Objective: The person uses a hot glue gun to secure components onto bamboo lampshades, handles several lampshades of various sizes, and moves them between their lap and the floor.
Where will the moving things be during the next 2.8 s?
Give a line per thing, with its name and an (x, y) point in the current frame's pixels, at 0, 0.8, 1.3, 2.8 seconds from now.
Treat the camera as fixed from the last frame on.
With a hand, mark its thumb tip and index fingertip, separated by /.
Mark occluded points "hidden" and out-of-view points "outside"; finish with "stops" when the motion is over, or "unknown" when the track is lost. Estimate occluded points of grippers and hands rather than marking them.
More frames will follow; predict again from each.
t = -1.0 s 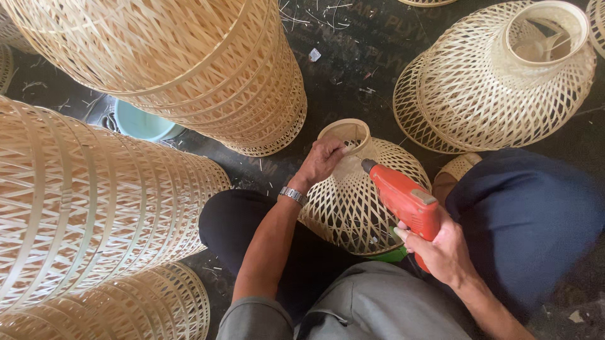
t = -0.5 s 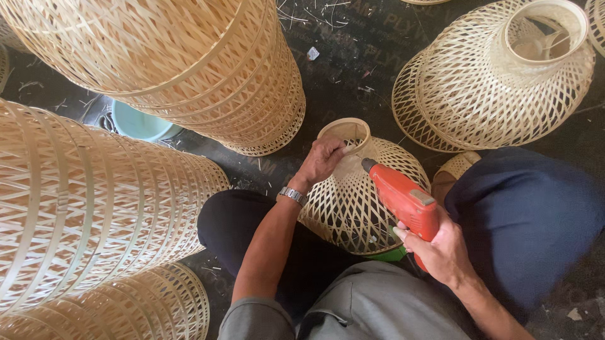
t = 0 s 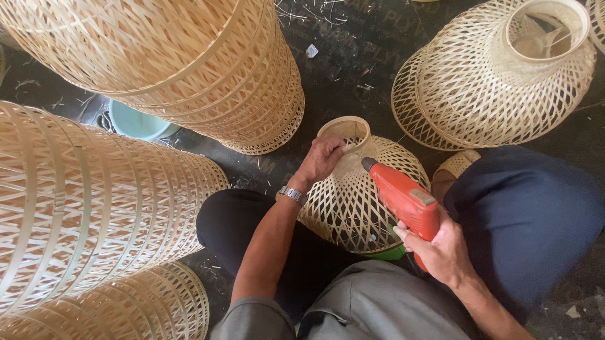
red gun-shaped power tool: (405, 199) (395, 199) (427, 204) (516, 215)
small woven bamboo lampshade: (357, 193) (357, 192) (358, 191) (422, 70)
left hand: (347, 148)/(340, 151) (347, 150)/(341, 153) (347, 154)/(341, 157) (354, 233)/(370, 209)
right hand: (399, 231)/(405, 211) (392, 227)/(409, 197) (421, 240)/(427, 211) (489, 234)/(504, 202)

